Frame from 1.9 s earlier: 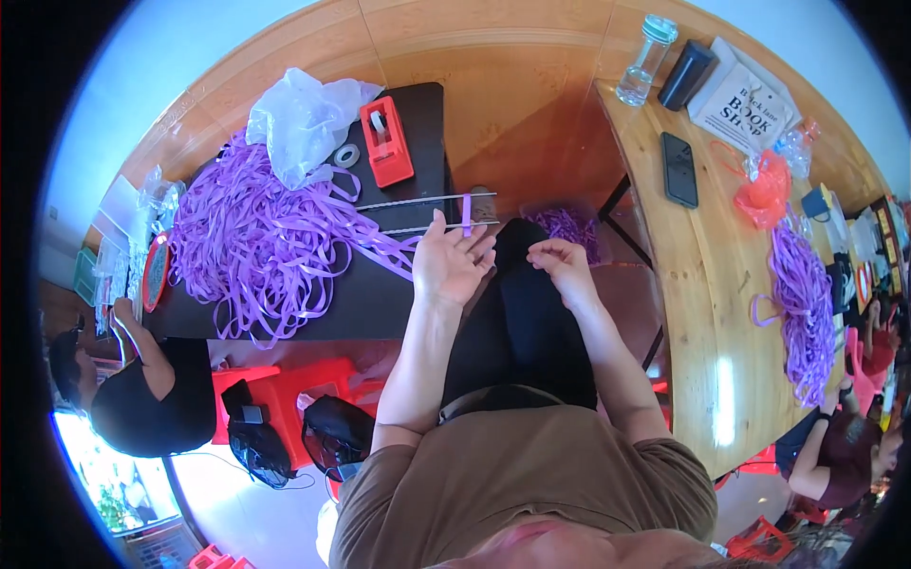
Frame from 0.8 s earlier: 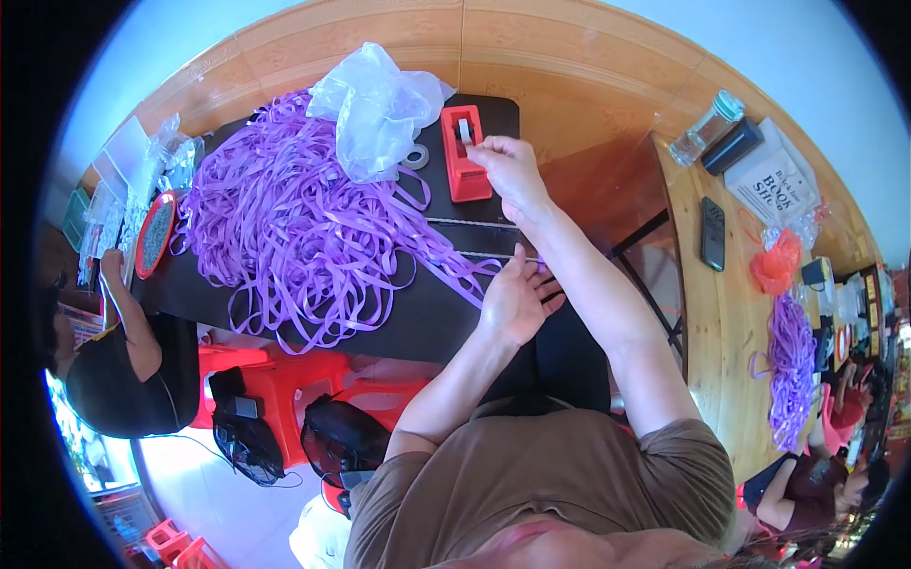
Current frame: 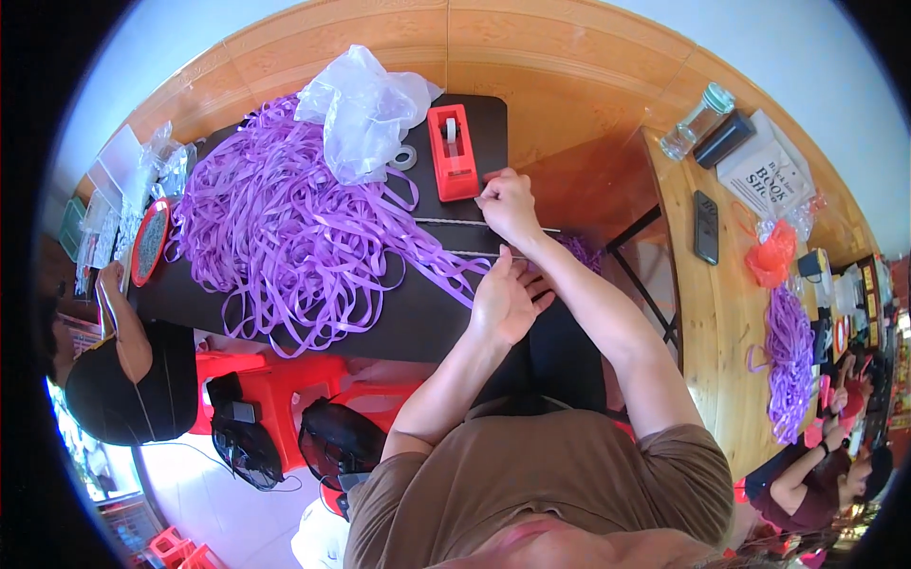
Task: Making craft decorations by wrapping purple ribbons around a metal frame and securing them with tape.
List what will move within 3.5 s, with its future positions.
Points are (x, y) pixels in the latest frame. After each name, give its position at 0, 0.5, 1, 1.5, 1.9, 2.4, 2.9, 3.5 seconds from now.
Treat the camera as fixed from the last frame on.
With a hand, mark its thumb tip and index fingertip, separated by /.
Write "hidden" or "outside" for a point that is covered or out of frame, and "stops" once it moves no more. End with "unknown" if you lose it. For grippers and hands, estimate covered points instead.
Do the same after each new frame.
right hand: (478, 198)/(482, 200) (537, 248)/(542, 251) (533, 252)/(540, 254) (523, 250)/(540, 252) (528, 251)/(540, 250) (561, 239)/(549, 244) (565, 231)/(524, 221) (541, 255)/(538, 227)

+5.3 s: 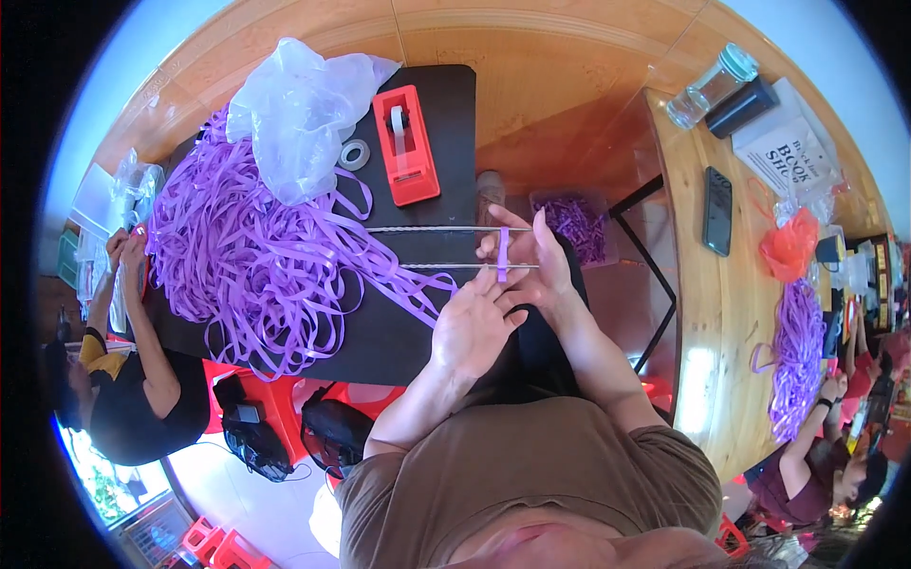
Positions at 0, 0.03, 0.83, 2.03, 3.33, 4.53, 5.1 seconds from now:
purple ribbon: (503, 255) (502, 255) (503, 251) (506, 247) (500, 252) (619, 214) hidden
left hand: (474, 273)/(513, 266) (474, 273)/(513, 266) (472, 263)/(510, 269) (478, 262)/(514, 267) (474, 267)/(513, 264) (551, 366)/(578, 353) (433, 382)/(453, 383)
right hand: (545, 211)/(493, 213) (544, 214)/(498, 214) (507, 238)/(515, 238) (513, 239)/(516, 239) (527, 237)/(513, 218) (628, 222)/(634, 207) (455, 313)/(436, 301)

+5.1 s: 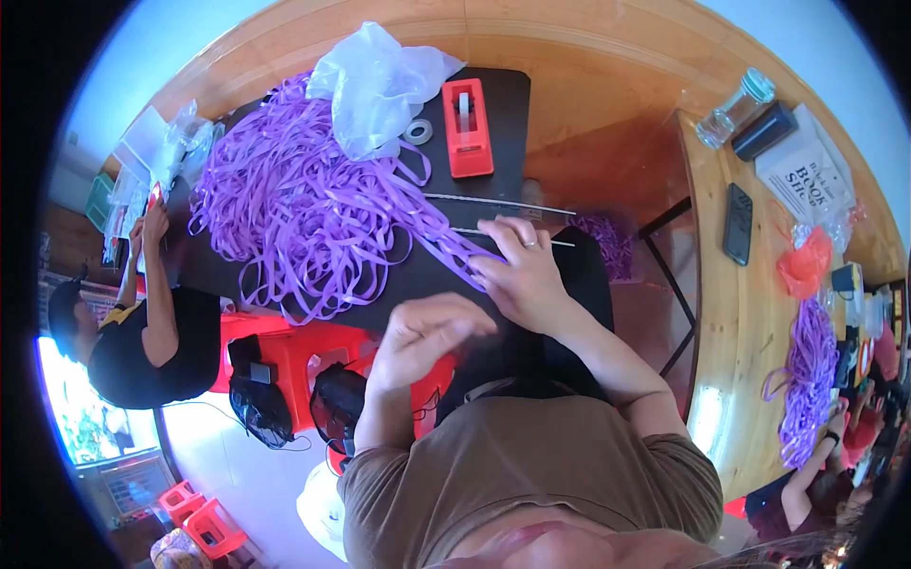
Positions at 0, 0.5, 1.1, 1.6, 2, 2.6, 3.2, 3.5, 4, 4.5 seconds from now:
purple ribbon: (463, 259) (456, 266) (574, 336) (620, 312) (599, 307) (583, 313) (573, 315) (569, 321) (559, 324) (552, 288)
left hand: (468, 326)/(486, 331) (416, 281)/(413, 242) (514, 302)/(529, 272) (599, 323)/(610, 317) (588, 314)/(596, 312) (579, 329)/(579, 328) (574, 323)/(580, 326) (579, 314)/(585, 324) (584, 304)/(596, 312) (574, 310)/(592, 317)
right hand: (492, 280)/(477, 264) (496, 276)/(495, 278) (669, 330)/(660, 329) (655, 304)/(652, 308) (615, 319)/(614, 299) (592, 330)/(597, 323) (586, 313)/(592, 299) (583, 305)/(590, 295) (566, 288)/(568, 286) (554, 292)/(555, 291)

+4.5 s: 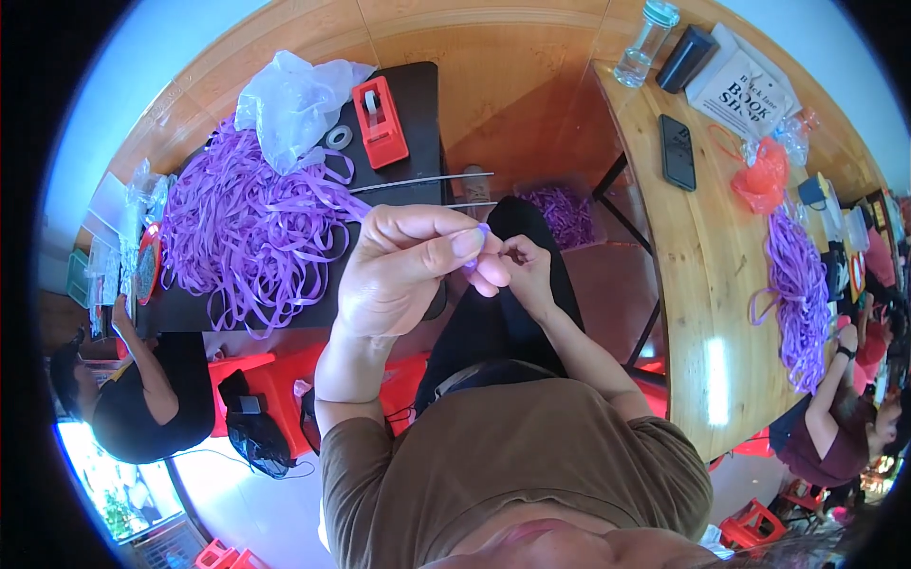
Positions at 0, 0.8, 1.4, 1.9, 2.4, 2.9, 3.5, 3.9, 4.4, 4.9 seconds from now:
purple ribbon: (478, 245) (458, 218) (467, 226) (470, 226) (473, 225) (477, 222) (503, 237) (502, 289) (481, 276) (504, 259)
left hand: (458, 234)/(486, 241) (418, 181)/(421, 136) (458, 205)/(419, 127) (455, 215)/(426, 122) (466, 208)/(432, 121) (446, 180)/(449, 135) (500, 240)/(508, 246) (503, 260)/(503, 275) (494, 224)/(498, 234) (279, 138)/(299, 119)
right hand: (499, 258)/(500, 256) (506, 301)/(505, 297) (510, 322)/(507, 317) (514, 329)/(509, 322) unknown

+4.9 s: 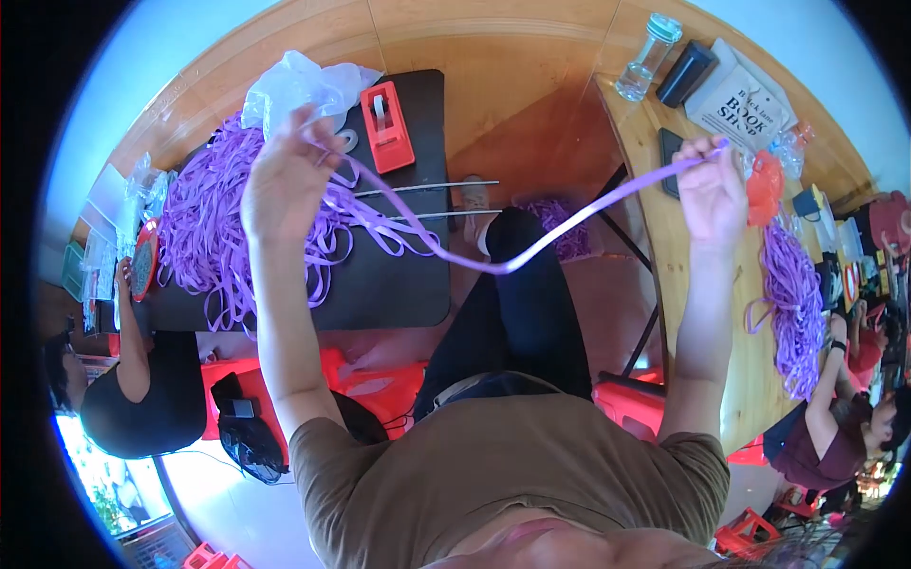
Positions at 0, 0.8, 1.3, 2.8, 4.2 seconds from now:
purple ribbon: (512, 265) (492, 177) (483, 180) (540, 262) (522, 315)
left hand: (289, 136)/(311, 118) (243, 217)/(249, 208) (255, 222)/(260, 203) (473, 304)/(478, 260) (520, 330)/(514, 324)
right hand: (725, 154)/(714, 145) (764, 193)/(756, 184) (761, 185)/(754, 180) (614, 243)/(608, 234) (536, 326)/(538, 319)

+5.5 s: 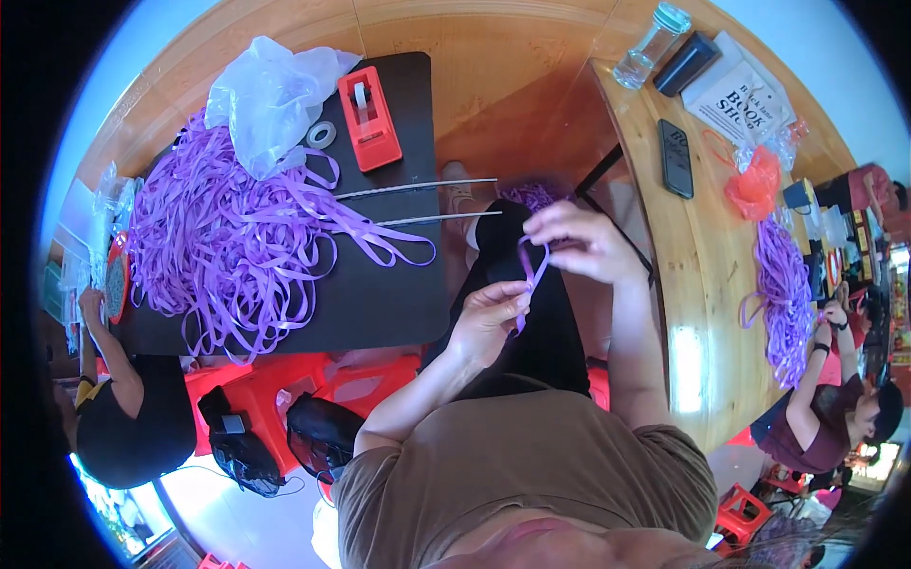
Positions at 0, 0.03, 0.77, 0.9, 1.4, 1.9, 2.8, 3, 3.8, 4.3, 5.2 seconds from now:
purple ribbon: (532, 273) (529, 272) (528, 271) (523, 258) (488, 214) (471, 216) (470, 269) (469, 275) (471, 280) (472, 276) (475, 263)
left hand: (524, 300)/(529, 288) (523, 300)/(528, 287) (519, 287)/(526, 278) (517, 273)/(521, 262) (488, 239)/(489, 228) (469, 231)/(470, 221) (482, 332)/(483, 327) (477, 334)/(479, 334) (477, 325)/(475, 316) (477, 328)/(476, 326) (480, 342)/(484, 338)
right hand: (553, 260)/(537, 240) (552, 270)/(537, 248) (537, 234)/(532, 226) (531, 211)/(527, 202) (489, 174)/(482, 166) (462, 185)/(458, 180) (470, 333)/(468, 334) (474, 357)/(472, 356) (472, 380)/(472, 378) (509, 303)/(507, 296) (480, 296)/(476, 287)

